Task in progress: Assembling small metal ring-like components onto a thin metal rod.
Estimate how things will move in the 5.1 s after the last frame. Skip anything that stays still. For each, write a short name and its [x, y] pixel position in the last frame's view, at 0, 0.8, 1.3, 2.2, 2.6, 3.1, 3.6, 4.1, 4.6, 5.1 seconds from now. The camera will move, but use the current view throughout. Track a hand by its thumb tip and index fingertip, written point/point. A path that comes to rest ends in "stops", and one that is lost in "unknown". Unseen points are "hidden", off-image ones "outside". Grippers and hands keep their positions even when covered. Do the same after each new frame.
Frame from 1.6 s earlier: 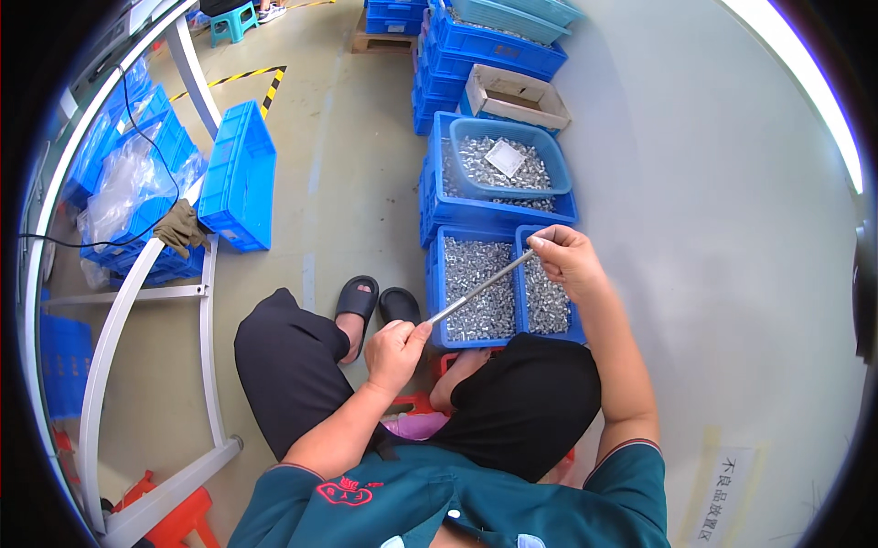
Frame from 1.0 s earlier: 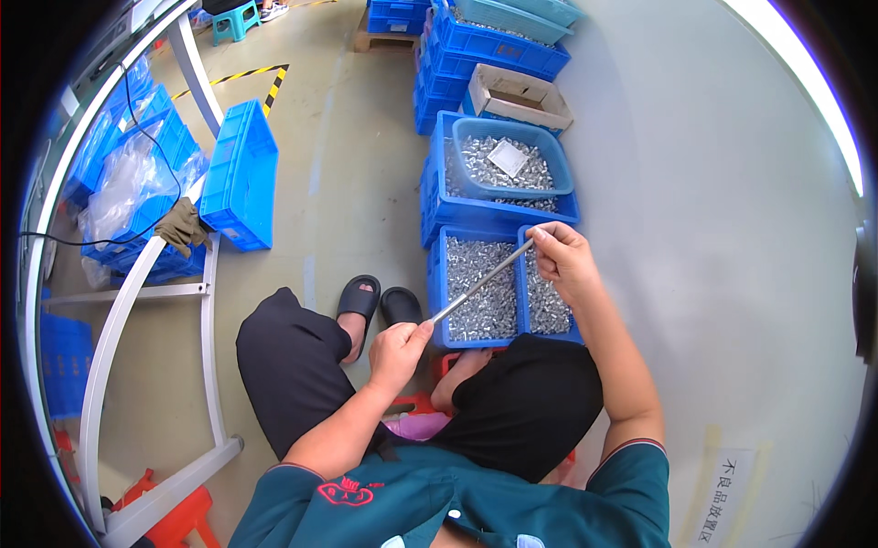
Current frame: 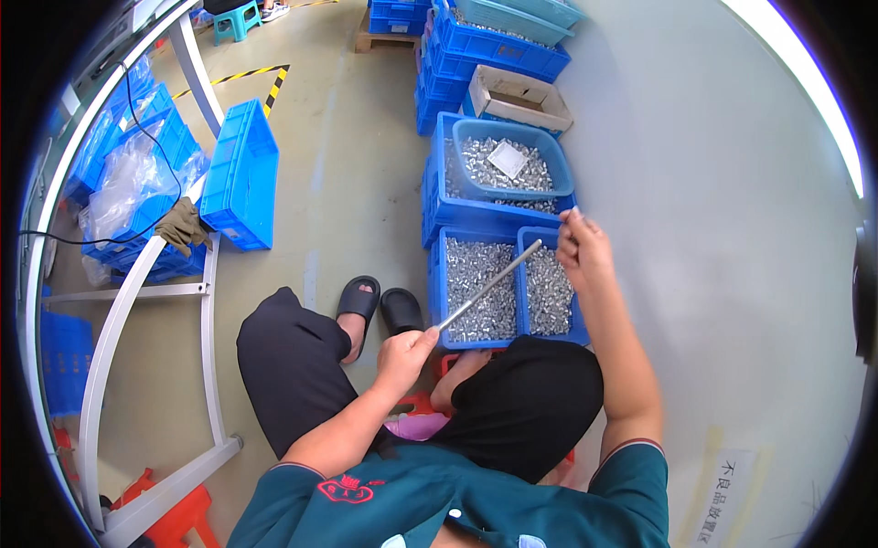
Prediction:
thin metal rod: [487, 288] [481, 284] [480, 288] [468, 266] [480, 273] [483, 281] [483, 284] [482, 285] [479, 285] [483, 278]
handful of small metal rings: [573, 227] [545, 247] [547, 253] [524, 264] [531, 260] [544, 250] [542, 247] [551, 245] [539, 245] [551, 233]
left hand: [434, 328]/[418, 353] [427, 326]/[410, 348] [427, 328]/[409, 347] [421, 316]/[409, 343] [427, 319]/[412, 346] stops
right hand: [565, 217]/[556, 219] [547, 236]/[534, 228] [538, 243]/[535, 240] [515, 249]/[508, 258] [530, 244]/[516, 246] [545, 233]/[535, 235] [545, 231]/[533, 235] [539, 237]/[536, 243] [533, 233]/[526, 237] [559, 219]/[546, 223]

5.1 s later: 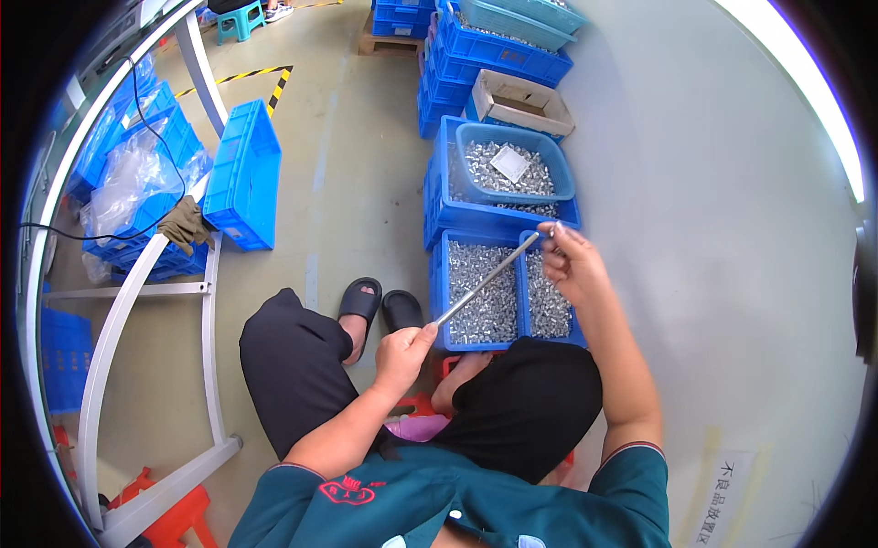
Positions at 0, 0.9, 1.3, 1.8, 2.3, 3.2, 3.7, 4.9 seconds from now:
handful of small metal rings: [553, 237] [550, 246] [544, 243] [550, 242] [489, 281] [547, 252] [537, 251] [525, 269]
right hand: [561, 223]/[548, 227] [551, 235]/[543, 238] [537, 231]/[539, 239] [541, 238]/[537, 242] [481, 285]/[473, 282] [552, 235]/[538, 238] [539, 238]/[525, 241] [520, 256]/[511, 256]

